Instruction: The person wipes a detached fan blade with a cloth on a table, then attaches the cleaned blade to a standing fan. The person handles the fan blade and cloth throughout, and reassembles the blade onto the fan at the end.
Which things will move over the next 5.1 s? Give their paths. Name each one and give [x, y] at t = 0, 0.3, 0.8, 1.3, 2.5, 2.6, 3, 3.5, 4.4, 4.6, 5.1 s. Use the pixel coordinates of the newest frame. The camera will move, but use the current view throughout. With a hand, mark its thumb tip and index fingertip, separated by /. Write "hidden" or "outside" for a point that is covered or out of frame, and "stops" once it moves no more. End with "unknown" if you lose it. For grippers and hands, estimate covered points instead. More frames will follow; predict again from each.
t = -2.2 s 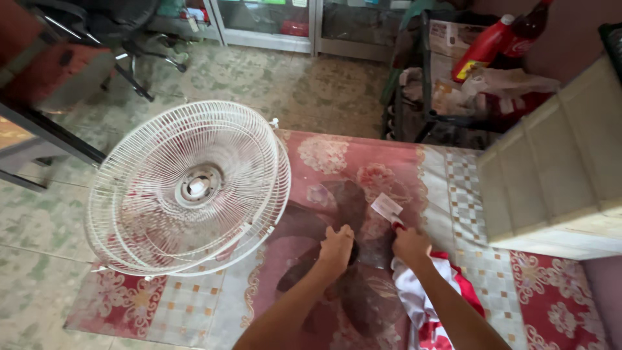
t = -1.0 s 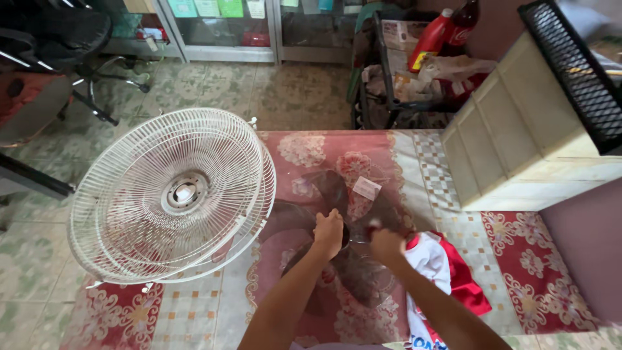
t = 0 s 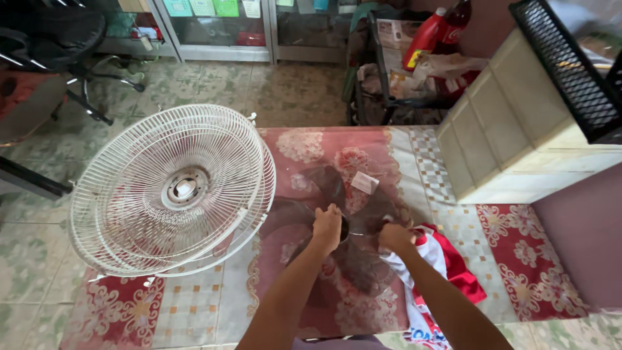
red and white cloth: [434, 272] [424, 285] [434, 285] [466, 253] [426, 251] [424, 252] [428, 253] [428, 244] [436, 246] [425, 247] [424, 247]
left hand: [333, 227]/[336, 216] [335, 241]/[343, 207] [327, 257]/[349, 217] [345, 258]/[341, 219] [328, 254]/[337, 229] [328, 254]/[337, 229] [329, 256]/[338, 227] [329, 247]/[337, 226] [332, 250]/[338, 223] [332, 247]/[337, 221] [330, 253]/[335, 224]
right hand: [380, 239]/[384, 237] [414, 232]/[417, 231] [447, 218]/[448, 218] [544, 178]/[540, 177] [358, 258]/[368, 244] [353, 250]/[361, 246] [362, 253]/[374, 241] [364, 249]/[371, 236] [377, 237]/[388, 230] [353, 254]/[360, 249] [359, 254]/[362, 249]

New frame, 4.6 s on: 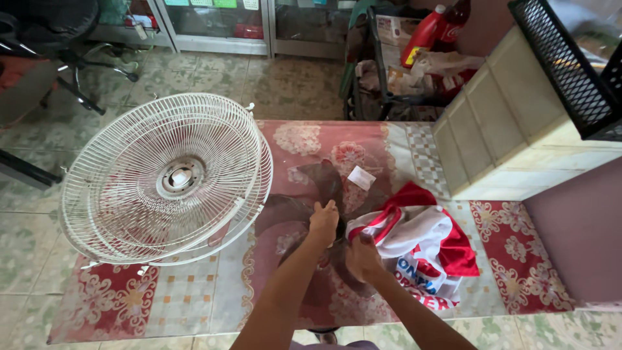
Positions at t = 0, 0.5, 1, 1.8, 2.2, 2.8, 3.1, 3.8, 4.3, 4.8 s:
red and white cloth: [420, 240] [418, 240] [428, 239] [428, 234] [427, 227] [422, 229] [427, 231] [427, 233] [426, 226] [420, 218]
left hand: [328, 239]/[333, 214] [326, 245]/[331, 217] [326, 245]/[331, 216] [328, 243]/[333, 214] [327, 242]/[332, 214] [327, 236]/[331, 213] [327, 240]/[331, 214] [326, 237]/[331, 214] [327, 241]/[330, 213] [331, 227]/[333, 210]
right hand: [348, 247]/[355, 242] [354, 247]/[357, 242] [362, 236]/[368, 223] [361, 227]/[358, 212] [361, 202]/[361, 192] [353, 217]/[361, 209] [361, 214]/[365, 201] [365, 225]/[370, 217] [360, 198]/[361, 195] [369, 190]/[365, 186]

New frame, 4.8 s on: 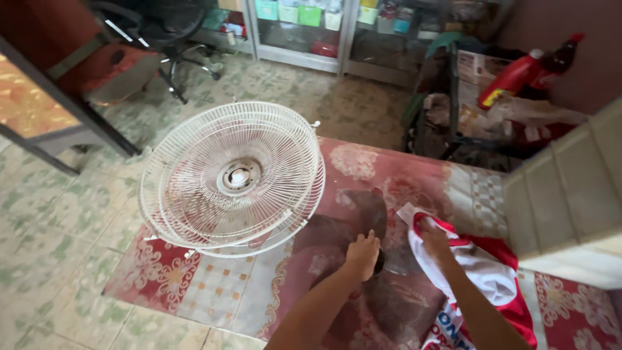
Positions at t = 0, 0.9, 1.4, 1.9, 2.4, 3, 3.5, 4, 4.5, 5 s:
translucent dark fan blade: [370, 260] [376, 267] [376, 267] [376, 265] [377, 267] [370, 282] [357, 286] [371, 270] [379, 263] [381, 265]
red and white cloth: [471, 277] [441, 240] [439, 240] [438, 241] [436, 251] [469, 266] [533, 272] [538, 286] [550, 299] [480, 299]
left hand: [369, 259]/[374, 243] [373, 270]/[385, 252] [374, 270]/[385, 254] [374, 268]/[386, 254] [373, 270]/[385, 256] [358, 300]/[383, 270] [352, 310]/[371, 268] [375, 292]/[377, 249] [393, 287]/[381, 242] [370, 278]/[387, 245]
right hand: [417, 231]/[414, 226] [374, 192]/[374, 194] [376, 195]/[372, 193] [376, 196]/[371, 192] [419, 189]/[412, 188] [518, 213]/[499, 198] outside outside outside [394, 282]/[403, 269]

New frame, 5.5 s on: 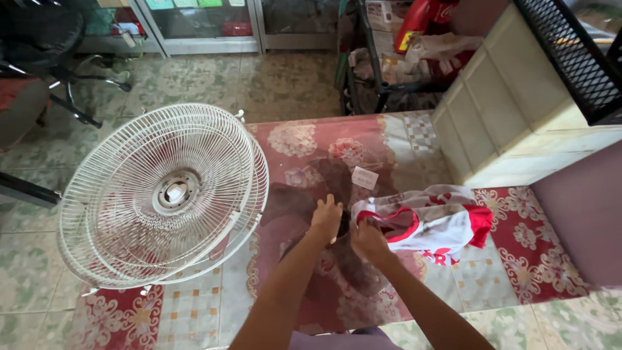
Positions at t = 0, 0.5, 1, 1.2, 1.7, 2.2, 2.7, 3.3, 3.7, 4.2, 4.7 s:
red and white cloth: [428, 223] [439, 222] [439, 220] [438, 218] [439, 217] [440, 218] [443, 225] [435, 225] [427, 226] [420, 218] [419, 216]
left hand: [330, 234]/[337, 209] [331, 233]/[338, 210] [334, 225]/[339, 208] [333, 222]/[337, 208] [334, 218]/[337, 208] [332, 232]/[338, 210] [330, 231]/[336, 202] [338, 248]/[313, 225] [343, 244]/[314, 208] [345, 241]/[325, 206] [344, 241]/[325, 208]
right hand: [353, 227]/[361, 232] [373, 219]/[373, 205] [372, 214]/[375, 207] [375, 217]/[375, 205] [371, 205]/[376, 190] [373, 213]/[382, 190] [391, 215]/[392, 218] [371, 223]/[369, 221] [358, 230]/[356, 227] [356, 221]/[355, 219] [357, 222]/[352, 220]

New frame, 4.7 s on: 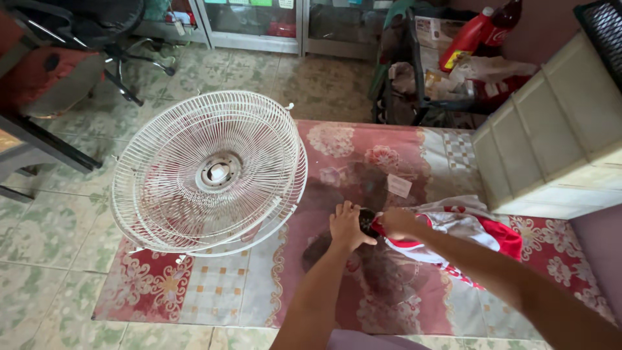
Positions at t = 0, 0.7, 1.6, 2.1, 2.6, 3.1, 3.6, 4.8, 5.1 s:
red and white cloth: [452, 234] [457, 233] [465, 240] [457, 234] [445, 233] [449, 237] [447, 239] stops
left hand: [374, 246]/[359, 210] [374, 248]/[359, 210] [374, 250]/[360, 214] [372, 251]/[361, 214] [372, 250]/[362, 212] [373, 250]/[361, 213] [375, 251]/[343, 219] [364, 250]/[347, 229] [364, 250]/[346, 227]
right hand: [386, 231]/[381, 228] [388, 232]/[379, 231] [379, 226]/[380, 223] [377, 226]/[372, 226] [381, 221]/[377, 217] [381, 219]/[380, 219] [378, 217]/[370, 216] [366, 222]/[362, 223] [368, 222]/[362, 224]

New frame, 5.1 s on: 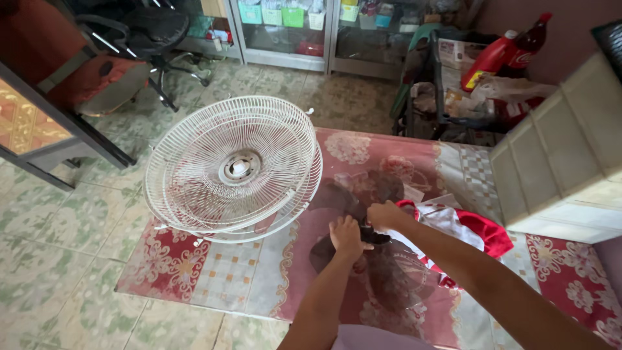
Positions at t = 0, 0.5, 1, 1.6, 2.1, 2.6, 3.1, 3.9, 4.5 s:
translucent dark fan blade: [374, 230] [364, 232] [371, 228] [374, 228] [379, 238] [370, 239] [354, 276] outside outside
red and white cloth: [447, 235] [451, 238] [457, 242] [468, 256] [478, 278] [478, 278] [478, 278] hidden hidden
left hand: [370, 249]/[354, 226] [371, 249]/[353, 225] [371, 248]/[351, 228] [378, 237]/[355, 229] [363, 272]/[383, 244] [373, 249]/[362, 246] [334, 269]/[338, 289] outside outside
right hand: [377, 224]/[370, 226] [370, 237]/[372, 235] [382, 219]/[378, 216] [447, 217]/[449, 213] [456, 213]/[457, 201] [439, 221]/[430, 212] [397, 204]/[388, 198] outside outside

